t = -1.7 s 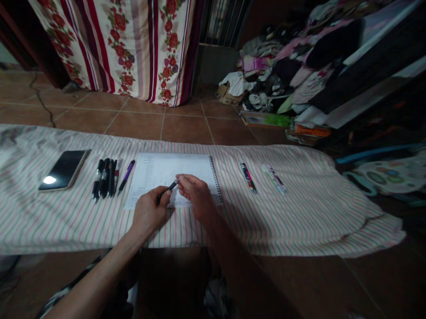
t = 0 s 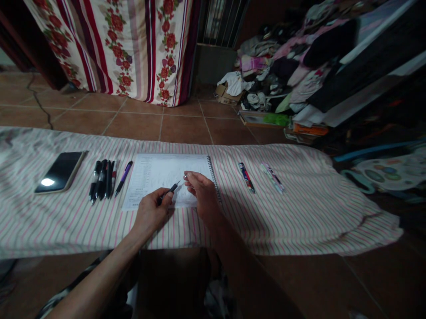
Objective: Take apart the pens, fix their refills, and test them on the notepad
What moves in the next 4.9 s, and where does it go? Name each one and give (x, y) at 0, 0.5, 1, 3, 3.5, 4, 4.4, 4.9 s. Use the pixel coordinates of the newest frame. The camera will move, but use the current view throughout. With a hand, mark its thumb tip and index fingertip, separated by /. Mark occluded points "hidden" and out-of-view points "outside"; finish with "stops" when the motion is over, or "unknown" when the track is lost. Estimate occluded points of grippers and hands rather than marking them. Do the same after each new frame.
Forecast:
clear and black pen barrel: (164, 194) (164, 192) (170, 189) hidden hidden (176, 190) (173, 188) (167, 190)
small silver pen tip cone: (185, 177) (186, 179) (193, 179) (206, 172) stops
black rubber pen grip: (173, 186) (172, 183) (178, 181) hidden hidden (183, 184) (181, 182) (175, 184)
right hand: (188, 172)/(184, 173) (189, 175)/(185, 176) (195, 175)/(192, 175) (213, 173)/(209, 169) (212, 171)/(208, 168) (207, 172)/(202, 171) (188, 180)/(184, 180) (182, 176)/(178, 179)

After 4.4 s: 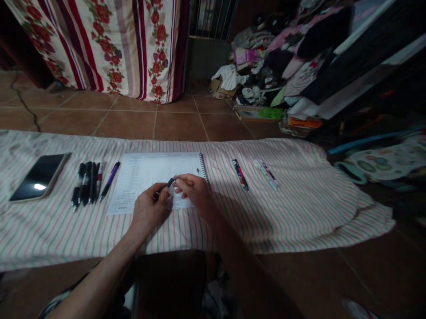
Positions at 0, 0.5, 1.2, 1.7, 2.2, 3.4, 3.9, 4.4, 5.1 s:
clear and black pen barrel: (162, 189) (155, 192) (154, 193) (152, 198) (135, 206) (137, 201) (151, 201) (153, 199) (155, 196)
thin black ink refill: hidden hidden (164, 181) (181, 172) (175, 170) (154, 185) (161, 195) stops
black rubber pen grip: (170, 182) (164, 184) (163, 185) (162, 192) (145, 198) (147, 192) (160, 192) (162, 191) (164, 189)
left hand: (169, 189)/(170, 188) (162, 190)/(164, 188) (159, 192)/(162, 191) (157, 198)/(159, 195) (140, 203)/(142, 200) (141, 199)/(145, 196) (158, 199)/(162, 202) unknown
right hand: (177, 180)/(173, 180) (170, 177)/(166, 180) (172, 173)/(169, 175) (194, 163)/(193, 164) (189, 164)/(190, 166) (172, 173)/(174, 173) (172, 176)/(172, 175) (176, 176)/(175, 174) (174, 183)/(172, 181)

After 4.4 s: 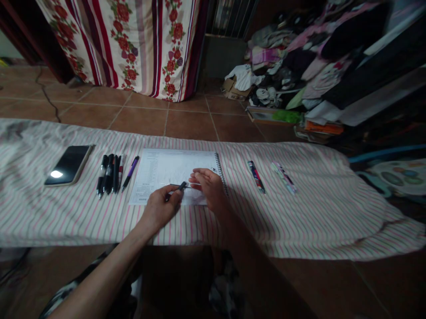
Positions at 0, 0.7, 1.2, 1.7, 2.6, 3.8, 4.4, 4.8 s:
clear and black pen barrel: (171, 194) (174, 191) (174, 192) (174, 192) (173, 192) (169, 193) (166, 194) (161, 196)
black rubber pen grip: (181, 187) (182, 185) (183, 185) (182, 185) (182, 185) (177, 185) (174, 187) (170, 188)
right hand: (195, 174)/(194, 172) (192, 180)/(189, 179) (189, 181)/(184, 179) (187, 182)/(183, 180) (187, 181)/(184, 182) (184, 193)/(183, 190) (186, 189)/(185, 190) (188, 184)/(187, 185)

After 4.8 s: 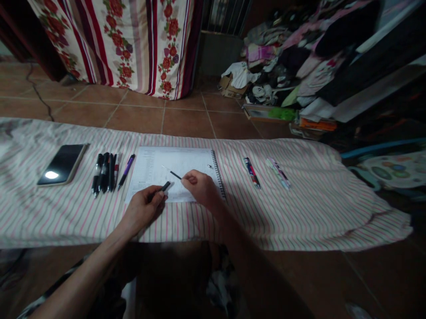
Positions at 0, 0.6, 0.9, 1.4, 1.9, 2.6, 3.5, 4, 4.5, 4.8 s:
thin black ink refill: (180, 178) (183, 168) (188, 160) (196, 164) (196, 164) (194, 165) stops
right hand: (185, 182)/(184, 182) (187, 167)/(184, 168) (189, 162)/(189, 158) (201, 158)/(198, 156) (200, 159)/(196, 158) (198, 160)/(193, 159) stops

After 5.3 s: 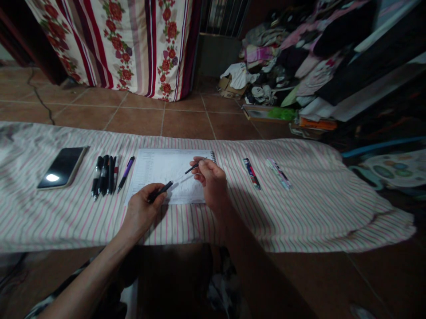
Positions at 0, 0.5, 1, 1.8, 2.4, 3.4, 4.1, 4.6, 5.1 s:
clear and black pen barrel: (157, 193) (158, 194) (159, 194) (161, 195) (163, 199) (165, 205) (163, 203) (177, 198) (182, 195)
thin black ink refill: (194, 166) (193, 167) (193, 167) (195, 166) (195, 167) (201, 169) (194, 180) (189, 174) (189, 174)
black rubber pen grip: (167, 186) (168, 187) (169, 187) (170, 187) (171, 187) (174, 189) (172, 186) (184, 182) (188, 183)
left hand: (167, 193)/(165, 188) (167, 195)/(165, 191) (167, 195)/(166, 191) (169, 194)/(169, 190) (175, 193)/(174, 196) (177, 196)/(178, 196) (176, 193)/(174, 193) (187, 188)/(188, 190) (193, 188)/(193, 188)
right hand: (200, 161)/(194, 160) (199, 161)/(194, 160) (199, 162)/(193, 161) (200, 162)/(194, 160) (200, 162)/(194, 160) (204, 161)/(199, 159) (192, 175)/(192, 168) (193, 174)/(192, 168) (186, 177)/(187, 180)

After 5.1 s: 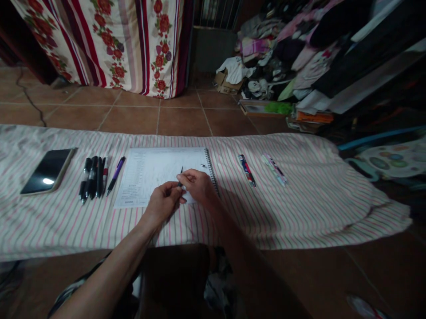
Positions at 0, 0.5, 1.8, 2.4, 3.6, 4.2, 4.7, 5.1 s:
clear and black pen barrel: (174, 195) (175, 193) (175, 190) (175, 189) (170, 186) stops
thin black ink refill: (182, 171) (182, 171) (182, 171) (182, 171) (182, 171) (182, 171) (192, 179) (187, 180)
black rubber pen grip: (180, 183) (182, 178) (201, 170) hidden hidden (198, 172) stops
left hand: (185, 188)/(186, 188) (185, 187)/(184, 190) (183, 187)/(182, 189) (183, 184)/(185, 187) (173, 192)/(174, 190) stops
right hand: (178, 176)/(179, 179) (184, 170)/(181, 172) (202, 171)/(199, 167) (182, 173)/(181, 178) (176, 174)/(178, 181) (198, 177)/(201, 179) (190, 184)/(197, 185) (189, 183)/(193, 184)

